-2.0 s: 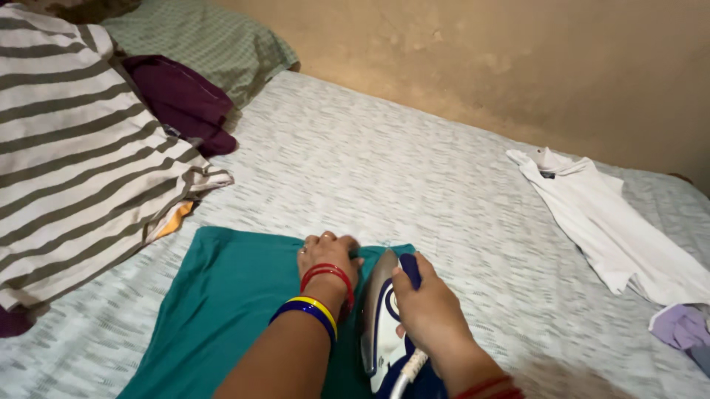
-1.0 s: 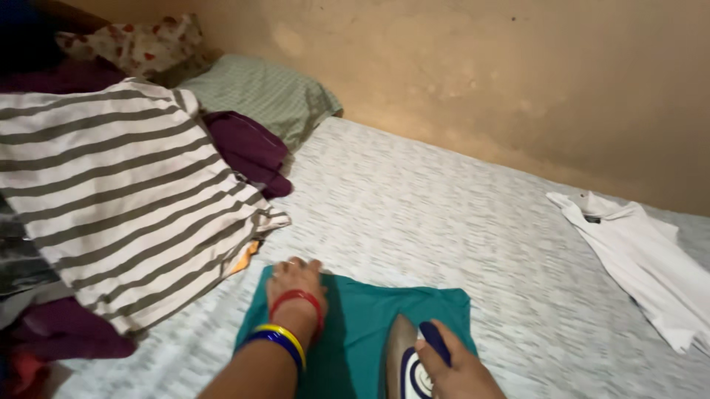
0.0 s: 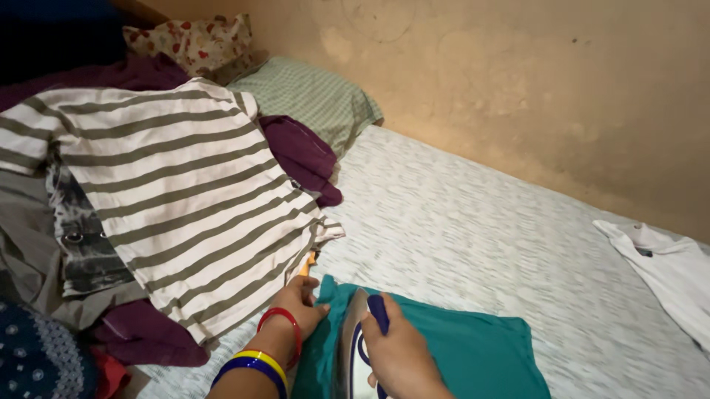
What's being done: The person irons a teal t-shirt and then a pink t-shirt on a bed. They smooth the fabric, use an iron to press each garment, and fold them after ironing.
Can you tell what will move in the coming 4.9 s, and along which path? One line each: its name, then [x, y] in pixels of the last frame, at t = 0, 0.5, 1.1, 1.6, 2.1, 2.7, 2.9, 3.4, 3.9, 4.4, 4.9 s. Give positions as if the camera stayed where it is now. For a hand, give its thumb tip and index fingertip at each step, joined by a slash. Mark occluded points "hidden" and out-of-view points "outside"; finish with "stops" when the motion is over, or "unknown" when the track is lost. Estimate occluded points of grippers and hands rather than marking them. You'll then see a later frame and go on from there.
white and blue iron: [361, 346] [444, 379] [502, 381] [539, 387] outside outside outside outside outside outside hidden
left hand: [328, 310]/[315, 286] [336, 323]/[312, 288] [432, 376]/[431, 335] [446, 353]/[434, 324] outside/[421, 376] outside outside outside outside outside outside
right hand: [363, 320]/[377, 302] [448, 362]/[467, 337] [497, 356]/[513, 345] [515, 331]/[523, 322] outside/[546, 392] outside outside outside outside outside outside

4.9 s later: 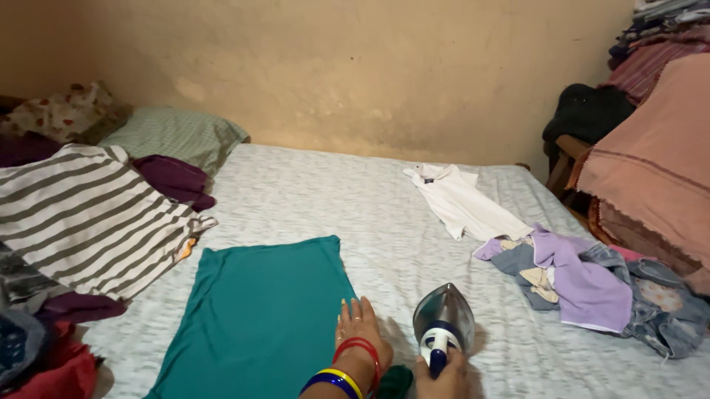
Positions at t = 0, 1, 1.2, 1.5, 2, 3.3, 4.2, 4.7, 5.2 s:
white and blue iron: [443, 330] [355, 330] stops
teal t-shirt: [264, 324] [264, 324] [264, 324] [253, 340] [278, 286] [218, 236] outside outside outside
left hand: [382, 345]/[359, 296] [282, 395]/[288, 344] [285, 393]/[294, 344] outside/[287, 336] [201, 290]/[217, 264] [45, 219]/[91, 192] outside outside outside
right hand: [420, 360]/[458, 344] outside/[375, 370] [341, 389]/[361, 356] [311, 332]/[323, 313] [263, 303]/[266, 240] [280, 48]/[277, 30] [27, 99]/[24, 106] outside outside

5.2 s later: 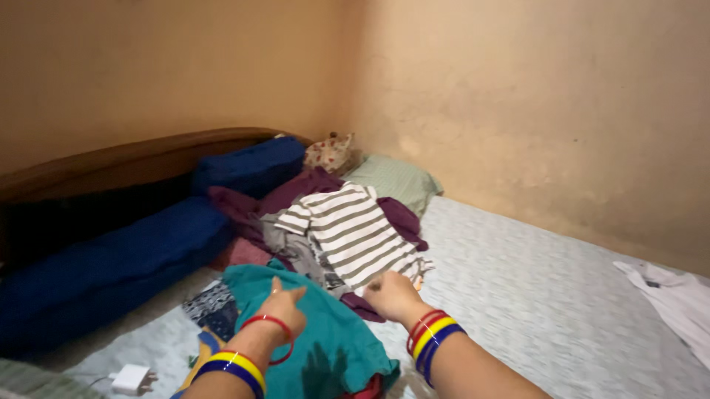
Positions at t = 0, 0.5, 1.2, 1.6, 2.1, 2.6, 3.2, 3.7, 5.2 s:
left hand: [292, 317]/[303, 289] [452, 253]/[448, 212] outside outside outside outside outside outside outside/[692, 318]
right hand: [366, 291]/[369, 292] [512, 228]/[509, 213] outside unknown

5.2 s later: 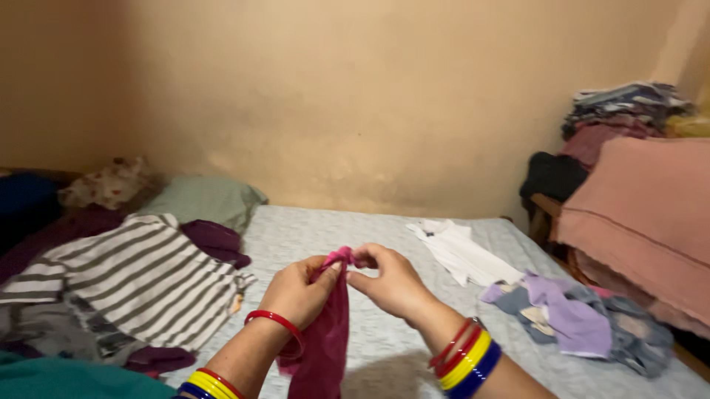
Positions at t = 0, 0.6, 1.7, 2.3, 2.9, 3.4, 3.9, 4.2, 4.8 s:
pink t-shirt: [324, 332] [329, 375] [324, 388] [317, 396] [330, 373] [322, 383] [327, 379] [307, 378] [314, 376]
left hand: [337, 268]/[336, 266] [293, 374]/[297, 341] [327, 387]/[310, 367] [293, 392]/[294, 370] [286, 394]/[282, 375] outside/[306, 385] [286, 397]/[287, 367] outside/[326, 381] [297, 375]/[297, 350]
right hand: [348, 274]/[353, 259] [343, 329]/[347, 327] [344, 369]/[343, 364] [348, 394]/[353, 390] [370, 359]/[367, 349] [356, 375]/[348, 357] [376, 360]/[371, 356] [329, 389]/[326, 356] [345, 374]/[344, 363]

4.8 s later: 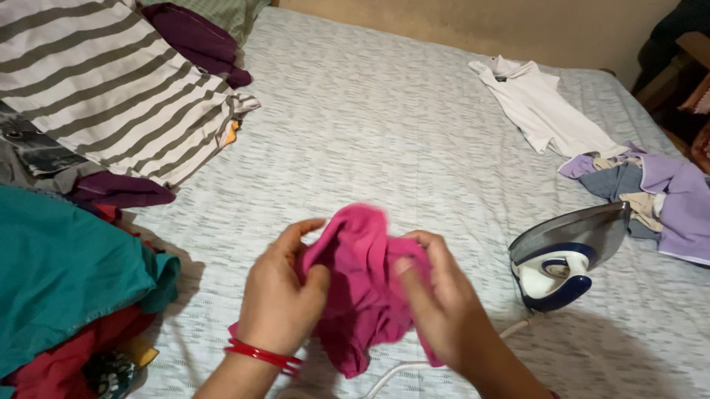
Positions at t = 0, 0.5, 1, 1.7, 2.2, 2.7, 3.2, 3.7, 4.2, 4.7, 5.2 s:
pink t-shirt: [361, 288] [335, 278] [344, 292] [362, 276] [389, 210] [330, 196] [310, 83] [315, 254] [321, 255] [326, 262] [326, 269]
left hand: [322, 262]/[322, 222] [243, 217]/[222, 200] [340, 282]/[351, 243] [323, 216]/[316, 232] outside [135, 9]/[161, 37] [121, 91]/[156, 145] [254, 317]/[231, 329] [251, 299]/[230, 239] [304, 341]/[267, 273] [261, 289]/[230, 258]
right hand: [405, 272]/[402, 251] [415, 266]/[423, 238] [359, 304]/[386, 226] [432, 257]/[427, 221] [675, 140]/[641, 111] [482, 107]/[460, 126] [450, 155]/[446, 138] [418, 303]/[414, 289] [430, 279]/[436, 269] [450, 271]/[454, 252] [357, 292]/[358, 265]

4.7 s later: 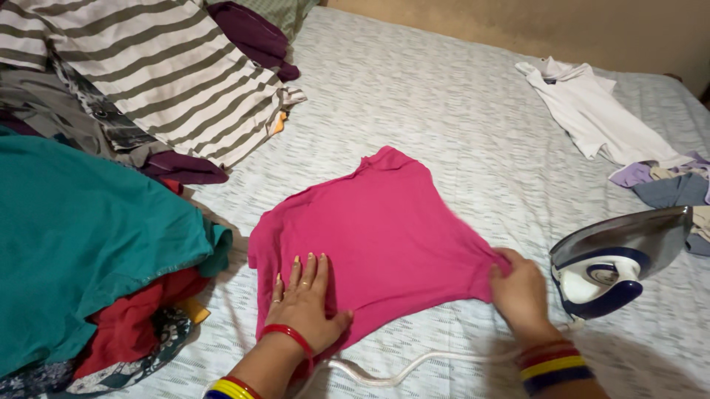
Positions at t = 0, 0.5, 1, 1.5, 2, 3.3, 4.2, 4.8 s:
white and blue iron: [610, 264] [610, 264] [610, 264] [610, 264] [610, 264] [610, 264] [610, 264] [659, 264]
pink t-shirt: [372, 249] [374, 254] [371, 253] [374, 253] [377, 251] [380, 245] [348, 264] [348, 264]
left hand: [351, 316]/[320, 253] [317, 266]/[290, 237] [271, 300]/[229, 273] [273, 295]/[237, 272] [270, 278]/[224, 274] [267, 258]/[222, 232] [563, 285]/[512, 246] [539, 279]/[491, 248]
right hand: [491, 268]/[495, 251] [402, 277]/[404, 253] [289, 359]/[297, 327] [298, 352]/[298, 339] [301, 397]/[293, 331] [300, 305]/[316, 294] [583, 285]/[685, 301] [662, 253]/[686, 259]

